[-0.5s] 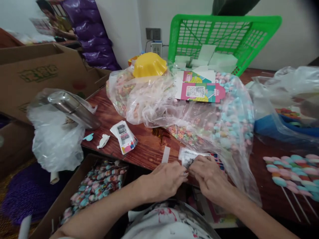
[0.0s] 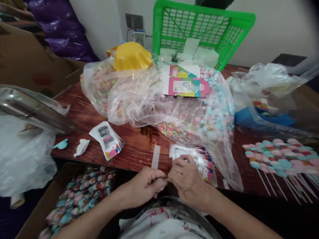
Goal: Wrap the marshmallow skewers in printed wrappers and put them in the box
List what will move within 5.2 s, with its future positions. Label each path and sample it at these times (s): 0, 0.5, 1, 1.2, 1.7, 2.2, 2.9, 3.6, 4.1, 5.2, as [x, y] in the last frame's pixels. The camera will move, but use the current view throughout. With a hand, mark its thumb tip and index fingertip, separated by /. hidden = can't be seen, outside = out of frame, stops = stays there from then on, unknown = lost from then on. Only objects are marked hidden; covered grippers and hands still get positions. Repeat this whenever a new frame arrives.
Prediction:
marshmallow skewer in printed wrapper: [161, 185] [137, 183] [133, 177] [132, 177] [134, 176] [140, 176] [139, 177] [170, 174] [182, 177] [198, 189]
gold twist tie: hidden hidden hidden hidden hidden [166, 137] [162, 135] [173, 158] [185, 162] [201, 175]
left hand: [169, 182]/[163, 194] [145, 169]/[146, 179] [139, 162]/[141, 170] [138, 163]/[140, 169] [140, 162]/[142, 166] [145, 160]/[147, 165] [144, 162]/[146, 166] [176, 162]/[176, 172] [190, 166]/[191, 169] [209, 185]/[204, 194]
right hand: [175, 178]/[174, 185] [158, 136]/[158, 137] [160, 132]/[159, 132] [159, 135]/[158, 134] [160, 136]/[160, 138] [169, 138]/[168, 141] [165, 138]/[165, 141] [183, 164]/[171, 159] [195, 168]/[187, 165] [207, 187]/[204, 187]

